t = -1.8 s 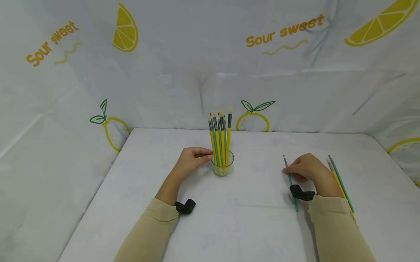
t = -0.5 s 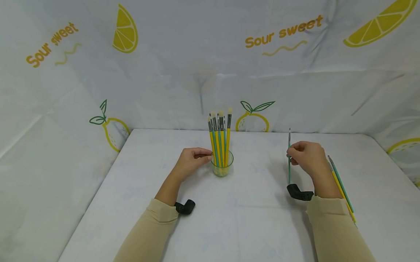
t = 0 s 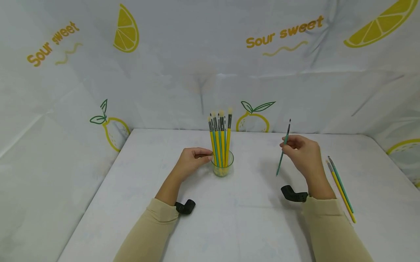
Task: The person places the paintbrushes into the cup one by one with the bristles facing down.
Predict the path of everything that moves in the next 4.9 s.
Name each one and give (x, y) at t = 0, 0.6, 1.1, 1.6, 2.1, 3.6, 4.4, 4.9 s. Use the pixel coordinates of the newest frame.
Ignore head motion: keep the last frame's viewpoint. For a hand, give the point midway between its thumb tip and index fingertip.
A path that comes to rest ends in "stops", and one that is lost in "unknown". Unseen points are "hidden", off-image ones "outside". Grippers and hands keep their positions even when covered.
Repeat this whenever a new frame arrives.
thin teal paintbrush: (283, 148) (265, 142) (249, 130) (235, 141) (231, 144) stops
right hand: (288, 143) (270, 138) (254, 127) (240, 135) (235, 140) (241, 143) (315, 156) (346, 178)

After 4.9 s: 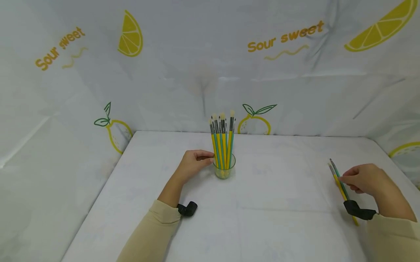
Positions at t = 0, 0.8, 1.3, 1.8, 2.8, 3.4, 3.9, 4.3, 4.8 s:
yellow paintbrush: (343, 193) (342, 193) (339, 192) (337, 192) (309, 156) (282, 140) (257, 135) (244, 132) (236, 143)
teal flat-tipped paintbrush: (343, 187) (340, 185) (360, 190) (371, 194) stops
right hand: (348, 181) (346, 189) (345, 191) (341, 190) (314, 153) (286, 140) (262, 134) (248, 133) (241, 138)

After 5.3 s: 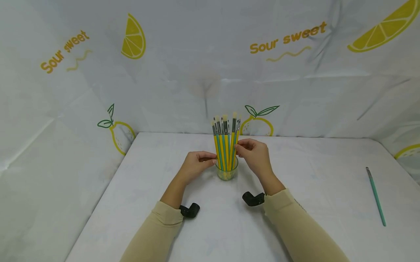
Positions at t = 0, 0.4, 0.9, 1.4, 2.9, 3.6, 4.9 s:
teal flat-tipped paintbrush: (376, 196) (376, 196) (376, 196) (376, 196) hidden (376, 196) (366, 189)
right hand: (241, 145) (240, 147) (241, 148) (241, 148) (344, 162) (377, 187) (376, 189)

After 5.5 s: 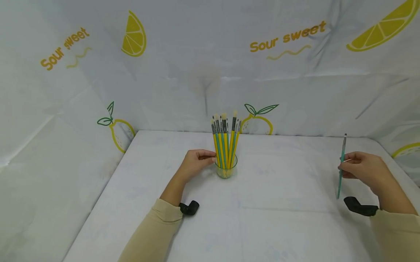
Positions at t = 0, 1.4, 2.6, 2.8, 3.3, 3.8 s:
teal flat-tipped paintbrush: (342, 166) (263, 134) (239, 147) stops
right hand: (346, 163) (267, 136) (242, 146) stops

